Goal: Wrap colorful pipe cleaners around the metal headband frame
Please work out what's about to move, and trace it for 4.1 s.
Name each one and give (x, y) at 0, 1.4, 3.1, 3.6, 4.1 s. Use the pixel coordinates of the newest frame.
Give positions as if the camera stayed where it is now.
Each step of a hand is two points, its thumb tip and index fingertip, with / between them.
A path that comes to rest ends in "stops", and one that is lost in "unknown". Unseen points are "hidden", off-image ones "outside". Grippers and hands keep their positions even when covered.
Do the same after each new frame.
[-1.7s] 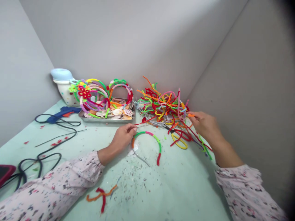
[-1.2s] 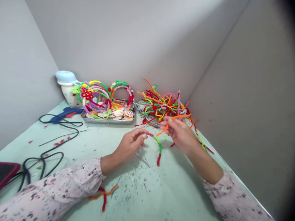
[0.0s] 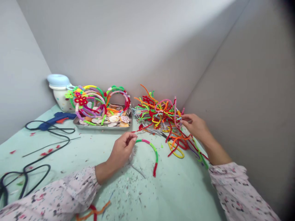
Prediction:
tangled bunch of colorful pipe cleaners: (158, 111) (190, 75) (223, 57) (215, 66) (209, 73)
pink and lilac wrapped headband: (175, 109) hidden (178, 98) (160, 90) (146, 82)
left hand: (136, 138)/(137, 138) (172, 112)/(168, 110) (171, 108)/(172, 107) (154, 102)/(156, 106) (142, 96)/(145, 101)
right hand: (181, 122)/(179, 118) (182, 91)/(182, 87) (207, 74)/(209, 70) unknown

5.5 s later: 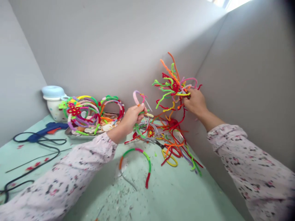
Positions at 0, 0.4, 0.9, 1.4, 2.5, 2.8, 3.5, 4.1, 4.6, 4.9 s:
tangled bunch of colorful pipe cleaners: hidden (177, 87) (166, 96) (159, 103) (166, 109) (157, 117) (158, 123) stops
pink and lilac wrapped headband: (139, 97) (159, 113) hidden hidden hidden hidden hidden hidden hidden hidden
yellow pipe cleaner: hidden hidden (120, 97) hidden hidden (132, 99) (147, 145) (153, 142) (158, 145) (161, 143)
left hand: (145, 103)/(146, 112) (160, 114)/(157, 113) (157, 119)/(158, 121) unknown

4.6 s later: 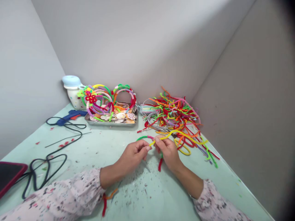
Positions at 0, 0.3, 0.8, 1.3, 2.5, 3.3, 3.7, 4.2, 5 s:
yellow pipe cleaner: (173, 132) (176, 130) (178, 129) (176, 129) (179, 125) (176, 125) (173, 125) (177, 124) (173, 124)
left hand: (150, 148)/(150, 153) (148, 146)/(149, 152) (147, 147)/(149, 154) (150, 146)/(150, 155) (149, 147)/(148, 151) (148, 150)/(147, 154) (151, 158)/(148, 159) (154, 151)/(151, 153) (153, 152)/(151, 159)
right hand: (157, 138)/(154, 144) (159, 136)/(159, 145) (162, 135)/(159, 143) stops

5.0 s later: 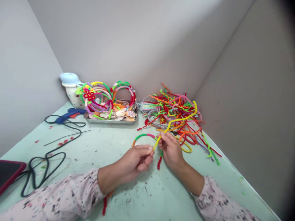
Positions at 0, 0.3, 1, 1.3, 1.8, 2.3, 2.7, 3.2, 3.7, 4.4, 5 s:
yellow pipe cleaner: (174, 121) (177, 120) (180, 124) (181, 124) (178, 123) (181, 124) (179, 122) (177, 123) (177, 123) (175, 121) (175, 121)
left hand: (153, 150)/(151, 157) (154, 147)/(152, 152) (151, 149)/(149, 144) (153, 150)/(152, 150) (155, 152)/(156, 155) (154, 150)/(151, 146) (151, 147)/(150, 151) (149, 144)/(149, 151) (150, 147)/(150, 150) (150, 140)/(148, 143) (152, 146)/(149, 148)

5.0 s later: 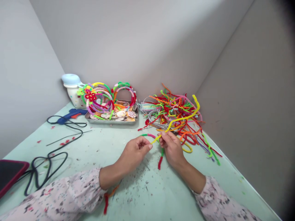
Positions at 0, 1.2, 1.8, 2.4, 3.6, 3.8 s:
yellow pipe cleaner: (175, 121) (168, 122) (165, 128) (164, 129) (172, 139) (175, 145)
left hand: (153, 145)/(150, 148) (155, 143)/(157, 152) (158, 146)/(155, 150) (156, 147)/(153, 149) (159, 151)/(162, 159) (164, 156)/(168, 169)
right hand: (163, 132)/(159, 135) (162, 133)/(160, 138) (158, 137)/(158, 140) (160, 136)/(160, 138) (185, 119)/(179, 129) (189, 120)/(184, 131)

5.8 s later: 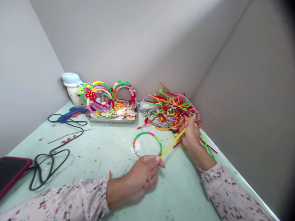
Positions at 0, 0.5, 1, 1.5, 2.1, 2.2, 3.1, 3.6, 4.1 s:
yellow pipe cleaner: (171, 145) (170, 146) (162, 137) (167, 143) (163, 147) (167, 152) (180, 169) (166, 146) (166, 138)
left hand: (159, 156)/(164, 166) (159, 154)/(163, 164) (155, 150)/(159, 160) (157, 152)/(161, 163) (162, 158)/(167, 171) (167, 164)/(171, 178) (152, 138)/(151, 141) (146, 131)/(144, 137) (139, 125)/(137, 130)
right hand: (196, 115)/(188, 126) (186, 114)/(185, 125) (186, 116)/(180, 118) (187, 117)/(187, 119) (177, 119)/(173, 120) (177, 119)/(174, 120) (151, 144)/(150, 151) (157, 145)/(162, 152) (163, 141)/(167, 144)

